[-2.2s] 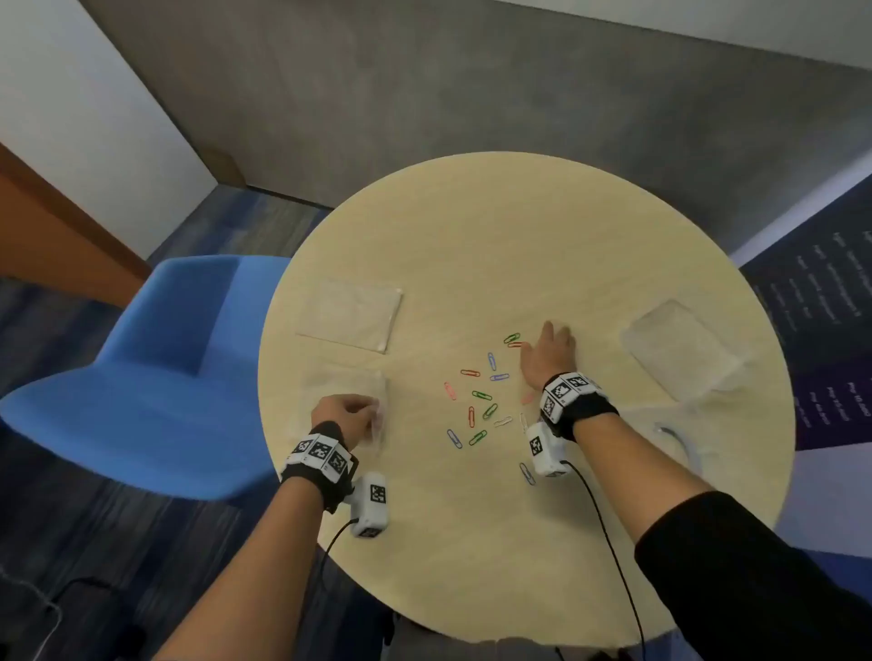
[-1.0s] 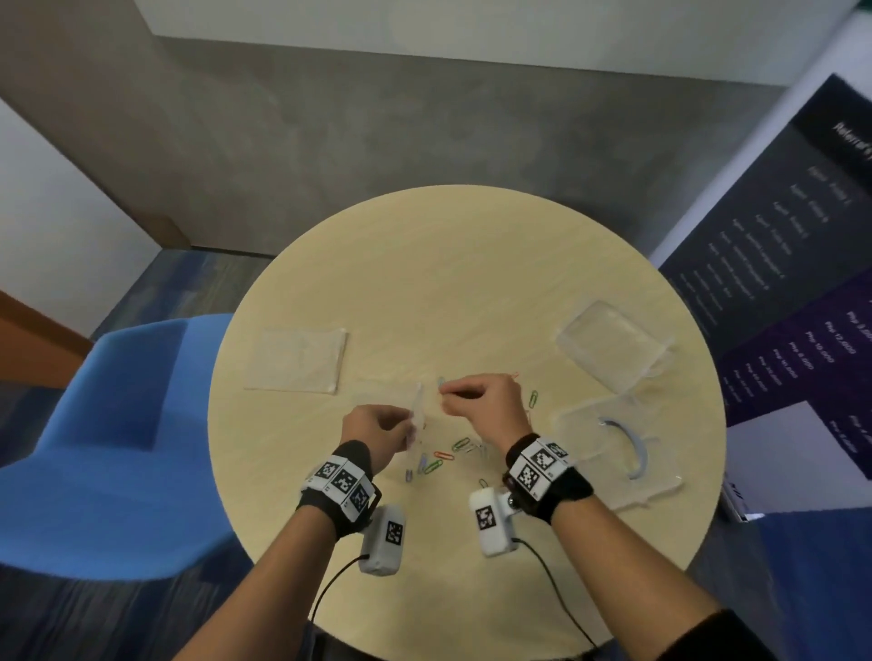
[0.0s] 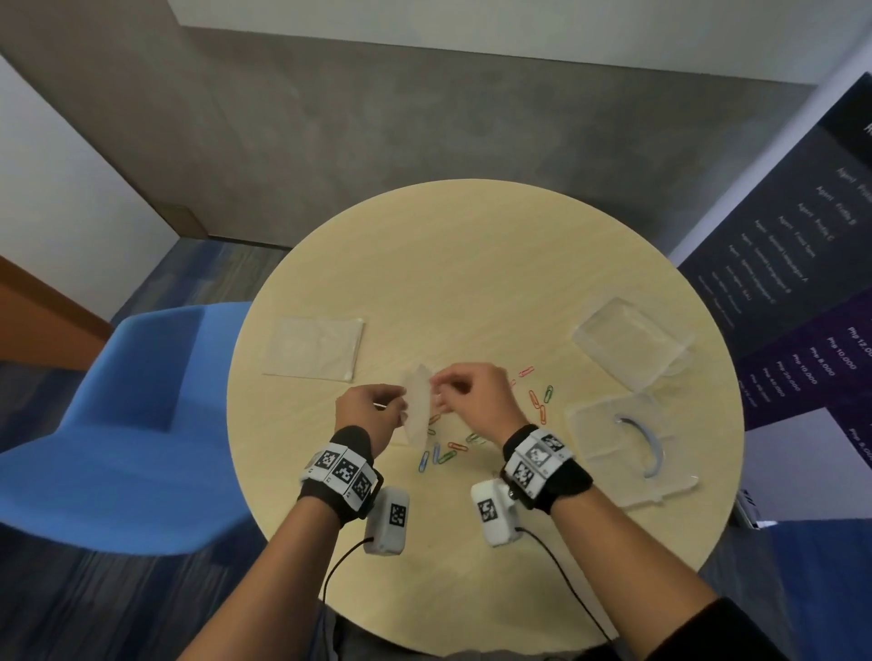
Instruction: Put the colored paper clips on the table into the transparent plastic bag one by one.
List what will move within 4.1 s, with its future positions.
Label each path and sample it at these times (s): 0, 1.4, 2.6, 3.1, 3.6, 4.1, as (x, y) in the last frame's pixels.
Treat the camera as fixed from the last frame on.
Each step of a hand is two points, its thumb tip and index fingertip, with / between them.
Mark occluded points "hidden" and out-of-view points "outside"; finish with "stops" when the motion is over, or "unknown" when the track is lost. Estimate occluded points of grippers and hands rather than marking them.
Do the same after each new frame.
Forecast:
clear zip bag for paper clips: (413, 405) (403, 399) (370, 400) (370, 411) (398, 422) (428, 415)
left hand: (397, 402)/(402, 394) (408, 407)/(413, 398) (358, 397)/(363, 388) (361, 412)/(366, 403) (395, 426)/(402, 418) (426, 418)/(429, 410)
right hand: (443, 389)/(434, 380) (513, 380)/(508, 385) (430, 410)/(421, 391) (473, 488)/(456, 476) (486, 417)/(479, 415) (435, 425)/(436, 421)

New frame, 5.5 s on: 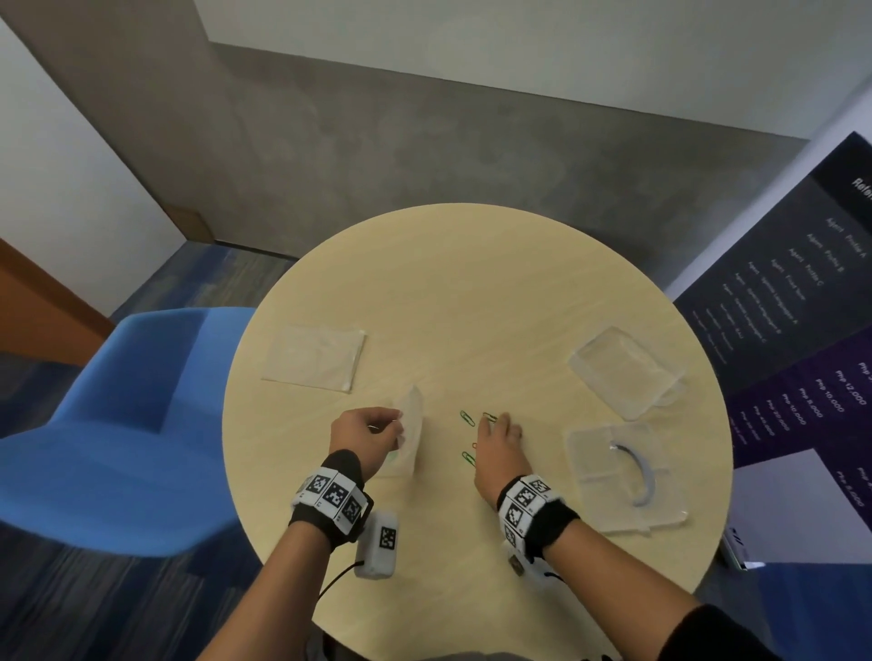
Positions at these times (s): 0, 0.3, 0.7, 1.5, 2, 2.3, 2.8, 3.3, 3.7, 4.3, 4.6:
clear zip bag for paper clips: (405, 433) (407, 439) (423, 450) (431, 467) (415, 450) (413, 452) (416, 453) (419, 452) (436, 450) (429, 455) (427, 455)
green paper clip: (489, 417) (493, 418) (493, 418) (493, 418) (493, 418) (490, 418) (486, 418) (482, 418) (459, 408) (432, 440) hidden
green paper clip: (469, 458) (469, 458) (469, 458) (469, 458) (469, 458) (469, 465) (468, 476) hidden hidden hidden hidden
left hand: (394, 425)/(401, 418) (397, 432)/(404, 422) (419, 445)/(425, 436) (426, 445)/(433, 436) (402, 433)/(410, 425) (401, 435)/(408, 427) (403, 436)/(411, 427) (406, 437)/(414, 428) (424, 438)/(431, 430) (418, 440)/(426, 431) (415, 440)/(423, 431)
right hand: (489, 459)/(494, 414) (516, 465)/(496, 433) (504, 451)/(500, 447) (443, 442)/(441, 435) (507, 438)/(506, 411) (479, 446)/(469, 405) (492, 465)/(477, 458) (486, 429)/(486, 422) (466, 422)/(461, 415) (436, 453)/(434, 443) (433, 459)/(430, 444)

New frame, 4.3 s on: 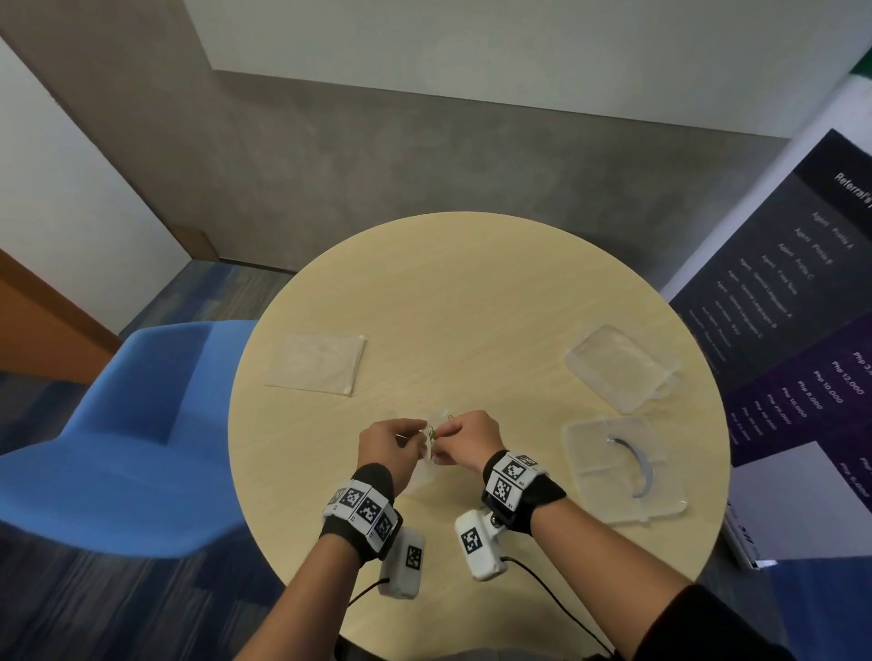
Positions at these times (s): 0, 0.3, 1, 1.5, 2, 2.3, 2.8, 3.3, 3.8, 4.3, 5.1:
clear zip bag for paper clips: (428, 450) (426, 450) (418, 454) (423, 462) (410, 465) (409, 469) (401, 467) (402, 468) (432, 459) (430, 468) (415, 455)
green paper clip: (460, 418) (460, 418) (460, 418) (460, 418) (460, 418) (457, 484) hidden hidden hidden hidden hidden
left hand: (417, 436)/(424, 427) (414, 436)/(422, 428) (405, 442)/(411, 432) (416, 450)/(423, 441) (399, 456)/(407, 446) (397, 462)/(407, 452) (389, 458)/(397, 448) (392, 458)/(400, 447) (426, 451)/(433, 441) (429, 442)/(434, 431) (406, 438)/(409, 426)
right hand: (435, 448)/(434, 438) (432, 454)/(429, 441) (496, 467)/(455, 440) (500, 512)/(518, 455) (490, 495)/(485, 473) (480, 500)/(457, 473) (473, 485)/(464, 487) (460, 466)/(458, 454) (468, 424)/(462, 414) (437, 441)/(438, 432) (490, 437)/(490, 430)

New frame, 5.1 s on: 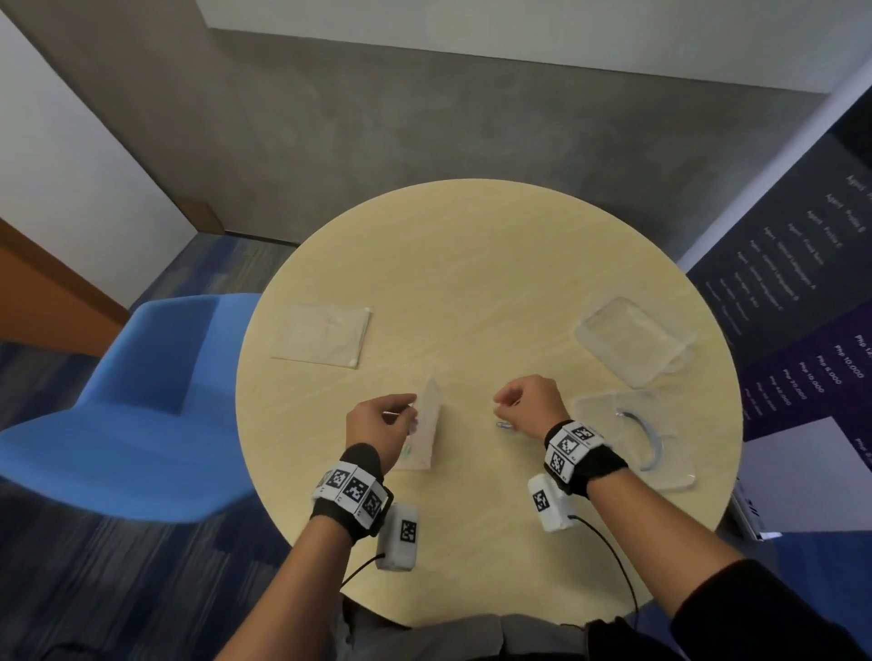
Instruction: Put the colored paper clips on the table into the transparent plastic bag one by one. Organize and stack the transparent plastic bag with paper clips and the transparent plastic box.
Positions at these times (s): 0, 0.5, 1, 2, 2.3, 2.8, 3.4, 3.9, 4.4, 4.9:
clear zip bag for paper clips: (421, 427) (432, 425) (429, 434) (438, 433) (448, 432) (409, 440) (403, 433) stops
empty clear zip bag: (322, 335) (322, 335) (322, 335) (322, 335) (322, 335) (322, 335) (322, 335) (330, 334) (416, 320) (535, 367)
clear plastic box: (631, 341) (631, 341) (631, 341) (631, 341) (631, 341) (631, 341) (631, 341) (613, 326) (523, 389) (544, 435)
left hand: (411, 410)/(415, 398) (422, 415)/(432, 406) (424, 417)/(435, 408) (441, 407)/(441, 406) (443, 405)/(440, 409) (371, 386)/(373, 392) (358, 366)/(344, 343) (347, 356)/(345, 361) (391, 335)/(393, 337) (503, 389)/(499, 387)
right hand: (496, 409)/(496, 403) (466, 416)/(472, 421) (449, 404)/(447, 405) (444, 411)/(449, 413) (459, 404)/(463, 407) (446, 406)/(443, 413) (581, 367)/(581, 354) (607, 358)/(602, 354) (532, 427)/(526, 424) (547, 387)/(541, 368)

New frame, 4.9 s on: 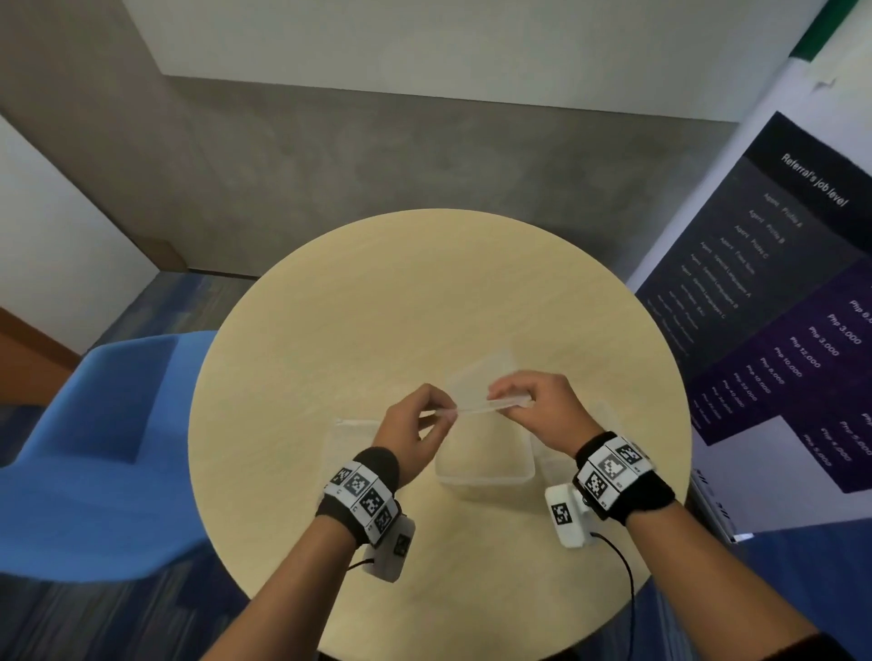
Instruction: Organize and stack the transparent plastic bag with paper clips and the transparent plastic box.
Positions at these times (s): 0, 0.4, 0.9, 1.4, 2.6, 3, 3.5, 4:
empty clear zip bag: (481, 387) (481, 459) (492, 445) (508, 447) hidden hidden hidden hidden
clear box lid with handle: (579, 457) (579, 457) (579, 457) (590, 460) (470, 426) (482, 438) (485, 447) (483, 448)
left hand: (451, 412)/(448, 410) (449, 448)/(457, 447) (463, 438)/(479, 430) (496, 435)/(494, 437) (429, 411)/(416, 405) (433, 426)/(429, 408) (439, 446)/(428, 419) (437, 442)/(429, 435)
right hand: (496, 406)/(489, 388) (507, 454)/(505, 456) (518, 438)/(518, 440) (561, 460)/(610, 421) (516, 416)/(522, 392) (535, 449)/(541, 452) (534, 452)/(538, 423) (533, 452)/(533, 452)

